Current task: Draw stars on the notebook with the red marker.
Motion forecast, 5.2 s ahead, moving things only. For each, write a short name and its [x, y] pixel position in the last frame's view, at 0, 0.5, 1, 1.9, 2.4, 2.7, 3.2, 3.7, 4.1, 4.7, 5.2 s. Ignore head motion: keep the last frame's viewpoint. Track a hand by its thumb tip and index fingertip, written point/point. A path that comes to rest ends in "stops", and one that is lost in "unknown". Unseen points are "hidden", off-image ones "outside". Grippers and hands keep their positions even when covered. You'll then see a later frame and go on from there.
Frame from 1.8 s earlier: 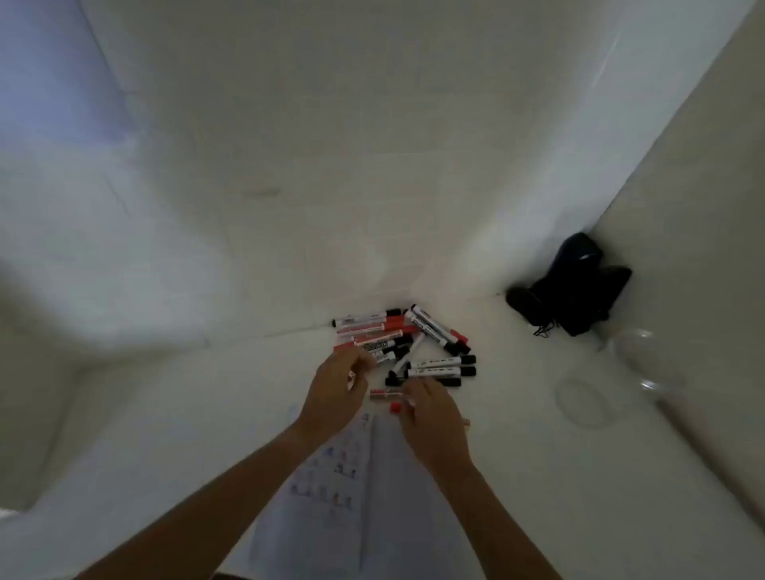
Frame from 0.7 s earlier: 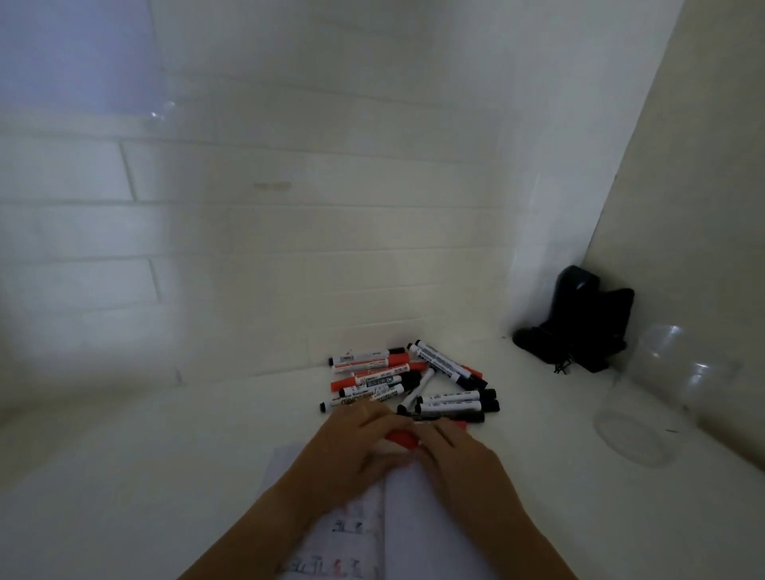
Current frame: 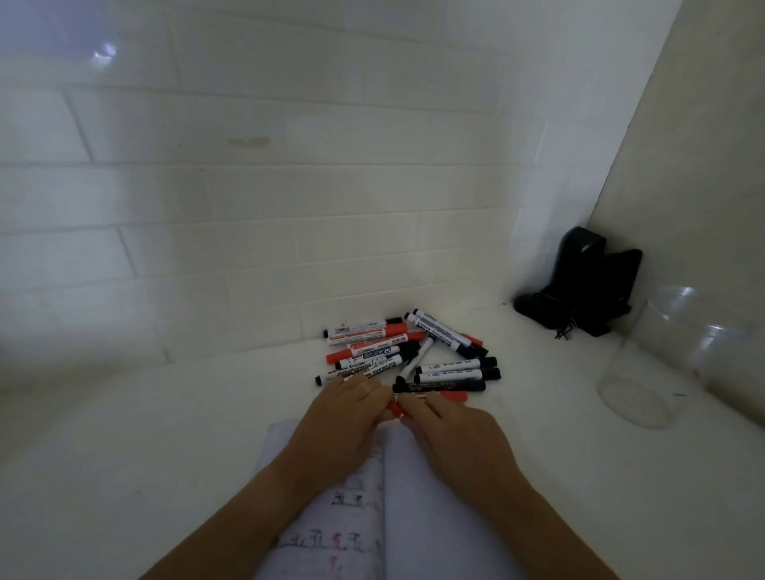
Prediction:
red marker: [403, 411] [457, 416] [465, 423] [453, 424] [451, 427] [445, 429] [452, 425] [445, 424] stops
red marker cap: [393, 408] [367, 407] [364, 405] [359, 403] [362, 406] stops
left hand: [385, 406]/[389, 409] [370, 403]/[382, 377] [382, 445]/[390, 417] [403, 470]/[395, 418] [399, 470]/[397, 404] stops
right hand: [409, 421]/[402, 402] [465, 389]/[437, 382] [427, 395]/[417, 406] [410, 414]/[419, 422] [413, 419]/[424, 431] [407, 420]/[424, 431] [415, 415]/[427, 417] [414, 419]/[426, 429] stops

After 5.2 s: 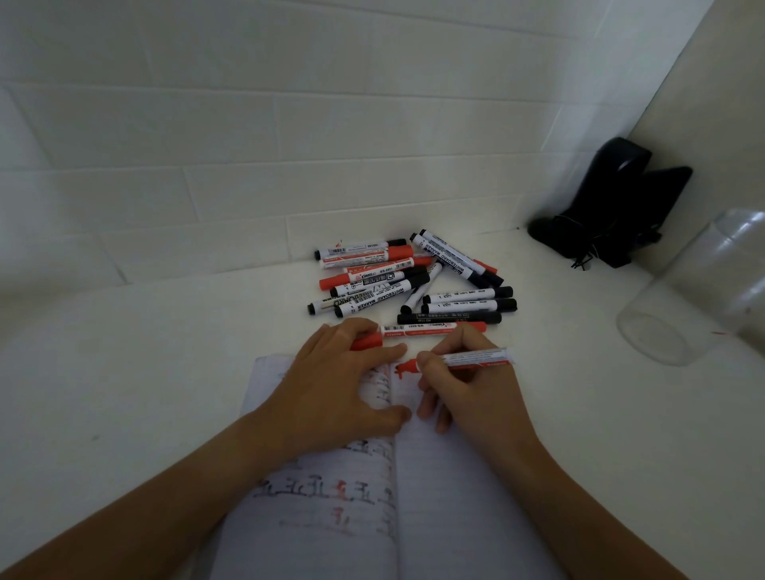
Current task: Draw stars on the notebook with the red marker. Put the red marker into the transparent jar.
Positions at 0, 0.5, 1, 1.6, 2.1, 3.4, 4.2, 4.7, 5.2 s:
red marker: [457, 360] [460, 358] [468, 359] [466, 357] [457, 361] [431, 359] [449, 345] [476, 368] outside
red marker cap: [367, 341] [367, 340] [366, 339] [364, 329] [394, 349] [380, 350] [398, 360] [419, 370] [644, 293]
left hand: [408, 415]/[403, 342] [408, 415]/[403, 342] [411, 413]/[404, 342] [351, 333]/[372, 313] [387, 350]/[410, 335] [415, 357]/[415, 351] [402, 374]/[405, 330] [424, 413]/[402, 374] [445, 397]/[439, 374]
right hand: [425, 354]/[436, 365] [430, 353]/[441, 365] [435, 351]/[444, 365] [430, 345]/[438, 350] [422, 353]/[427, 348] [426, 347]/[434, 359] [459, 328]/[450, 337] [442, 373]/[442, 369] [690, 265]/[700, 299]

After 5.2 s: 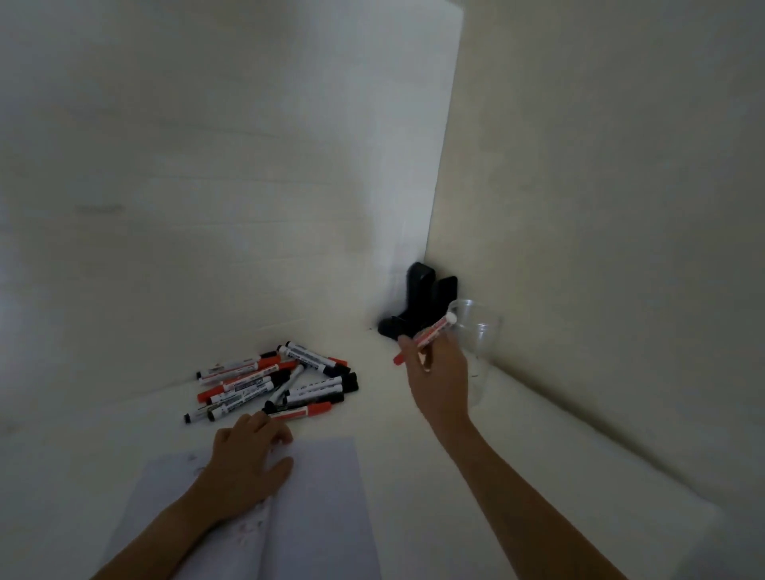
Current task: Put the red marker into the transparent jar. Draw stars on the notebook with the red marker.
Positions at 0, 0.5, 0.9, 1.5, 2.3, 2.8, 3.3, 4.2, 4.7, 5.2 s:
red marker: [426, 337] [462, 308] [419, 326] [359, 385] stops
red marker: [299, 413] [299, 413] [299, 413] [299, 413] [299, 413] [293, 422] [288, 407] [270, 432] stops
transparent jar: [473, 348] [473, 348] [417, 358] [364, 371] stops
red marker cap: [400, 358] [406, 357] [409, 356] [364, 415] stops
red marker cap: [319, 408] [319, 408] [319, 408] [319, 408] [319, 408] [331, 412] [251, 425] [260, 430] stops
left hand: [288, 460]/[289, 445] [292, 454]/[292, 440] [291, 454]/[292, 440] [282, 453]/[290, 437] [259, 442]/[264, 440] [245, 429]/[248, 433] [252, 423]/[258, 416] [252, 425]/[254, 432] [250, 418]/[253, 422] [251, 420]/[254, 424]
right hand: [404, 338]/[410, 355] [453, 310]/[459, 330] [406, 322]/[421, 343] [347, 355]/[376, 314] [340, 410]/[345, 388] [285, 424]/[281, 407] [280, 404]/[282, 398] [262, 431]/[266, 424] [262, 427]/[272, 422] [258, 425]/[276, 432]

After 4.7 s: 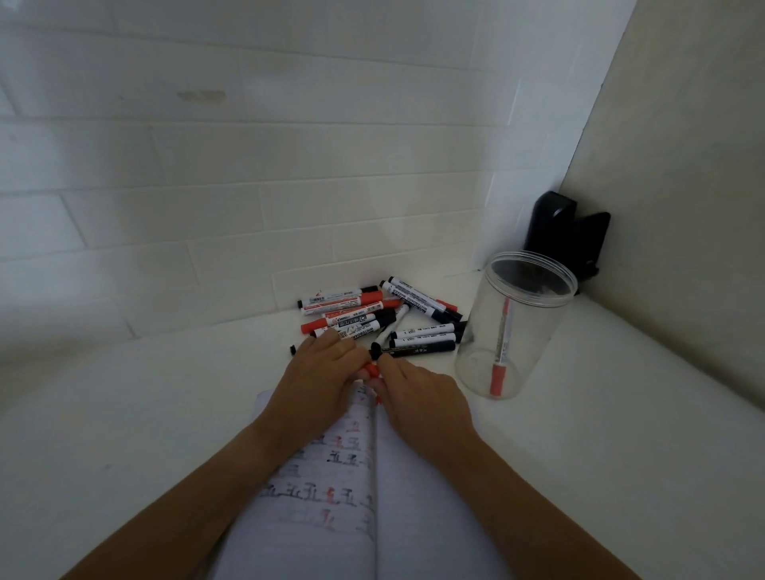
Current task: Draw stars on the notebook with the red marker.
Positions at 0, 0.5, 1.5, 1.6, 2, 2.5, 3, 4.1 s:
red marker: [377, 372] [380, 376] [435, 363] [451, 374] [442, 361] [440, 375] stops
red marker cap: [369, 368] [370, 374] [342, 368] [347, 369] stops
left hand: [363, 363]/[364, 367] [362, 366]/[364, 370] [381, 412]/[379, 360] [378, 412]/[381, 365] [392, 422]/[383, 365] stops
right hand: [374, 375]/[383, 370] [375, 375]/[387, 381] [408, 350]/[412, 346] [417, 341]/[408, 354] [405, 361]/[412, 373] [404, 376]/[420, 387] stops

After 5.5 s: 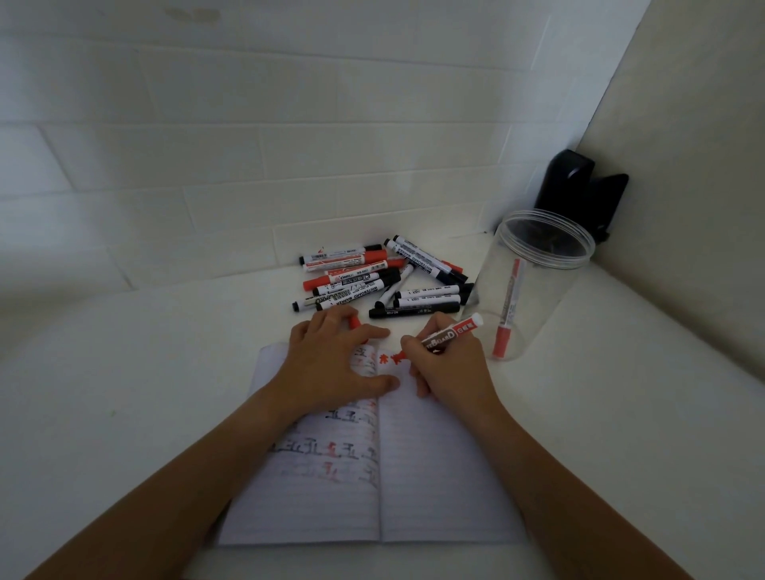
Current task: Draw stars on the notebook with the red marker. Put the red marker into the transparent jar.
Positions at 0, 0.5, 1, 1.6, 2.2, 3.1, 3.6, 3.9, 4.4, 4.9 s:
red marker: [440, 336] [444, 334] [438, 330] [413, 337] [390, 349] [385, 342] [550, 216] [538, 225] [497, 297] [501, 308]
red marker cap: [354, 322] [353, 334] [352, 328] [365, 333] [351, 341] [350, 336] [502, 231] [515, 257] [493, 348] [491, 340]
left hand: [395, 381]/[386, 329] [343, 327]/[363, 320] [340, 331]/[357, 328] [354, 336]/[370, 326] [379, 347]/[386, 327] [380, 355]/[372, 309] [373, 349]/[374, 341] stops
right hand: [410, 340]/[423, 349] [414, 340]/[428, 349] [423, 320]/[421, 316] [398, 339]/[395, 330] [388, 347]/[386, 341] [400, 347]/[399, 335] [586, 180]/[579, 203] [565, 180]/[577, 178] [500, 236]/[516, 227] [418, 320]/[404, 299]

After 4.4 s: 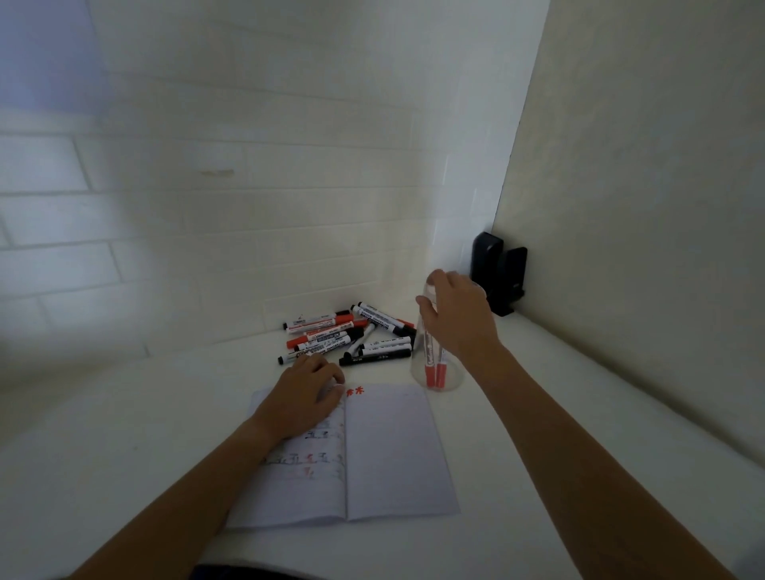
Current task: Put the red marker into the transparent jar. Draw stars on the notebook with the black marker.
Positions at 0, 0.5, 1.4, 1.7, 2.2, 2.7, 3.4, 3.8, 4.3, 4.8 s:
black marker: [375, 358] [370, 357] [361, 375] [350, 380] [345, 382] [354, 385] [399, 352] [404, 365] [403, 368] [406, 374]
black marker cap: hidden hidden [331, 379] [339, 380] [338, 381] [333, 378] [340, 368] [337, 365] [328, 352] [328, 352]
left hand: [341, 386]/[342, 383] [340, 385]/[341, 381] [337, 376]/[341, 375] [343, 375]/[345, 376] [344, 378]/[341, 387] [332, 373]/[334, 380] [348, 393]/[346, 373] [350, 415]/[367, 395] [359, 397]/[353, 366] [361, 418]/[353, 364]
right hand: [422, 294]/[433, 288] [378, 363]/[366, 348] [371, 373]/[377, 369] [349, 386]/[352, 384] [350, 392]/[352, 387] [349, 385]/[363, 388] [379, 348]/[377, 355] [383, 365]/[384, 364] [381, 366]/[386, 367] [382, 375]/[386, 377]

